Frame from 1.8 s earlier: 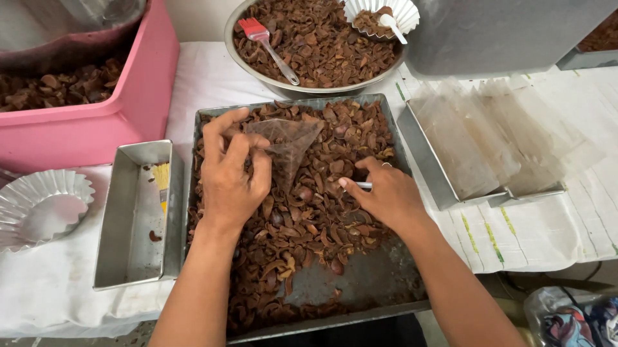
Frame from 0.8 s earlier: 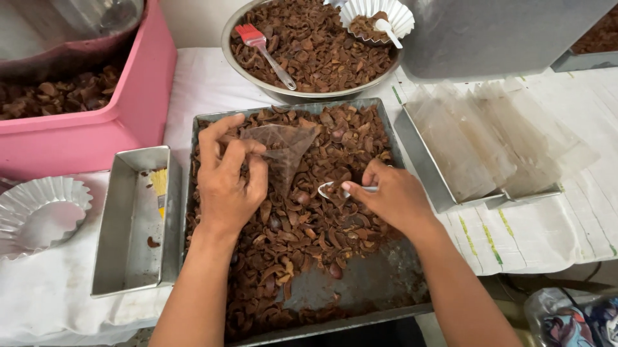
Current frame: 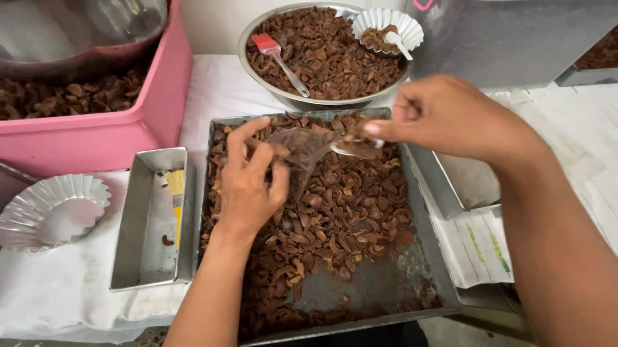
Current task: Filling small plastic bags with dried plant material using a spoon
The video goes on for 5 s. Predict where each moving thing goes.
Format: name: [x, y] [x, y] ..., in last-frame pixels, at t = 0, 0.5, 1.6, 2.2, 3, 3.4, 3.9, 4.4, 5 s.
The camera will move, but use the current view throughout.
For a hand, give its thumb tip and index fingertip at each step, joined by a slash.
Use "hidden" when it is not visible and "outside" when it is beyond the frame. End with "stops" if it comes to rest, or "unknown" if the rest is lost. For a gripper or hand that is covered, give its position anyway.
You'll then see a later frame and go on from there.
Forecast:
white plastic spoon: [372, 145] [321, 129] [373, 195] [369, 197] [353, 190] [380, 170] [319, 129] [414, 175] [361, 214]
left hand: [279, 155]/[273, 159] [284, 157]/[279, 156] [276, 157]/[286, 161] [276, 157]/[285, 160] [274, 156]/[283, 160] [276, 157]/[285, 159] [279, 158]/[284, 155] [282, 156]/[282, 157] [279, 158]/[288, 160]
right hand: [370, 130]/[408, 137] [351, 124]/[341, 117] [367, 192]/[366, 189] [362, 194]/[350, 174] [368, 193]/[360, 180] [394, 168]/[395, 165] [331, 129]/[342, 118] [430, 176]/[437, 191] [366, 215]/[369, 213]

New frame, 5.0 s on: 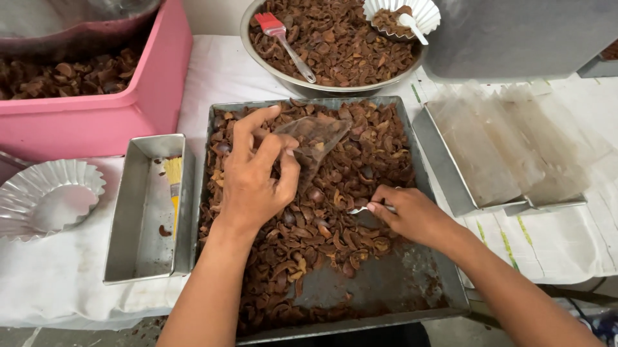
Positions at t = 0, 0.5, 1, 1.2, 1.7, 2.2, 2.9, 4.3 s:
white plastic spoon: [365, 208] [363, 206] [380, 198] [402, 175] [337, 125] [319, 119] [349, 107] [358, 189]
right hand: [371, 210]/[374, 207] [370, 202]/[370, 207] [398, 203]/[395, 204] [421, 175]/[417, 187] [348, 129]/[354, 126] [368, 114]/[355, 121] [369, 112]/[388, 105] [366, 183]/[367, 187]

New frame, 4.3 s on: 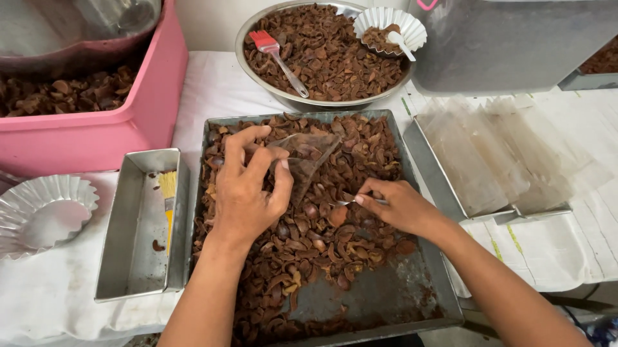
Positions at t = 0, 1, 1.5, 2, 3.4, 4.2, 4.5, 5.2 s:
white plastic spoon: [351, 201] [334, 139] [323, 121] [415, 236] [371, 157] [401, 148] [394, 209] [353, 199]
right hand: [359, 195]/[360, 199] [349, 136]/[355, 142] [350, 125]/[348, 113] [430, 234]/[441, 246] [394, 155]/[393, 168] [421, 149]/[432, 155] [408, 210]/[407, 207] [364, 199]/[364, 196]

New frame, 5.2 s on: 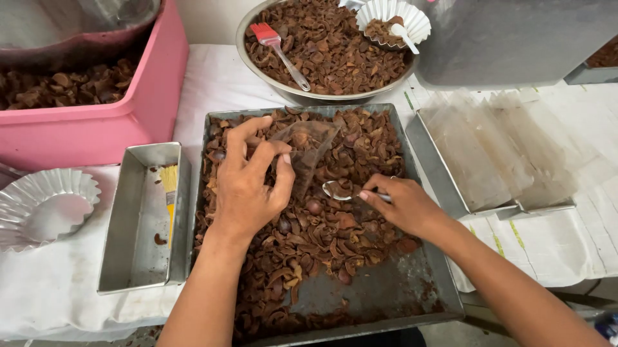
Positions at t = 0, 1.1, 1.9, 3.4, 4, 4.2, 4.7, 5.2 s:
white plastic spoon: [353, 195] [325, 123] [422, 194] [389, 166] [314, 120] [319, 114] [403, 127] [354, 203]
right hand: [365, 195]/[364, 192] [341, 122]/[352, 123] [443, 203]/[436, 195] [410, 163]/[405, 172] [350, 125]/[346, 117] [366, 109]/[356, 119] [422, 133]/[419, 124] [361, 207]/[367, 207]

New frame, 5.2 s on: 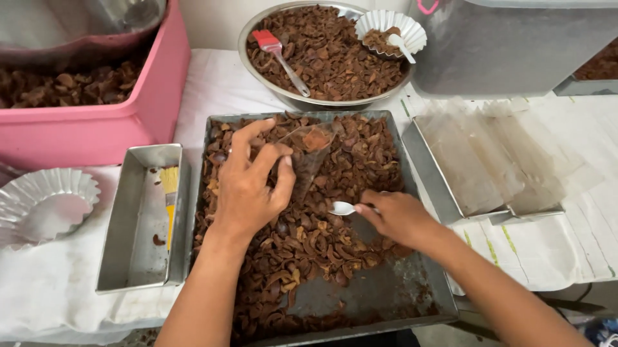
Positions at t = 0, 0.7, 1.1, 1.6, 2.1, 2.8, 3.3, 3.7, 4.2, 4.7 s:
white plastic spoon: [351, 208] [345, 195] [343, 193] [376, 178] [301, 131] [355, 163] [348, 172] [351, 173] stops
small clear plastic bag: [308, 154] [307, 155] [308, 154] [307, 155] [302, 161] [281, 137] outside outside outside outside
left hand: [281, 156]/[286, 156] [281, 159]/[285, 158] [282, 158]/[286, 158] [283, 160]/[288, 158] [286, 159]/[281, 158] [255, 135]/[262, 134] [50, 118]/[49, 116] outside outside outside
right hand: [359, 211]/[364, 211] [352, 199]/[359, 198] [348, 194]/[350, 193] [390, 180]/[392, 187] [348, 135]/[331, 130] [358, 173]/[361, 172] [354, 181]/[357, 176] [358, 185]/[361, 177] stops

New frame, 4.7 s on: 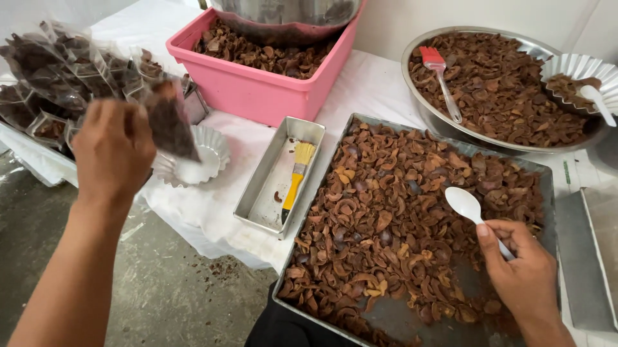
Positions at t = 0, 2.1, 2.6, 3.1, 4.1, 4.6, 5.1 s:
white plastic spoon: [477, 219] [482, 226] [473, 219] [481, 215] outside [550, 211] [533, 238]
small clear plastic bag: [168, 120] [229, 112] stops
small clear plastic bag: hidden hidden hidden hidden outside [463, 191] [483, 218]
right hand: [481, 233]/[486, 229] [486, 236]/[487, 236] [474, 229]/[476, 228] [487, 232]/[484, 225] outside [508, 206]/[510, 195] [447, 239]/[537, 183]

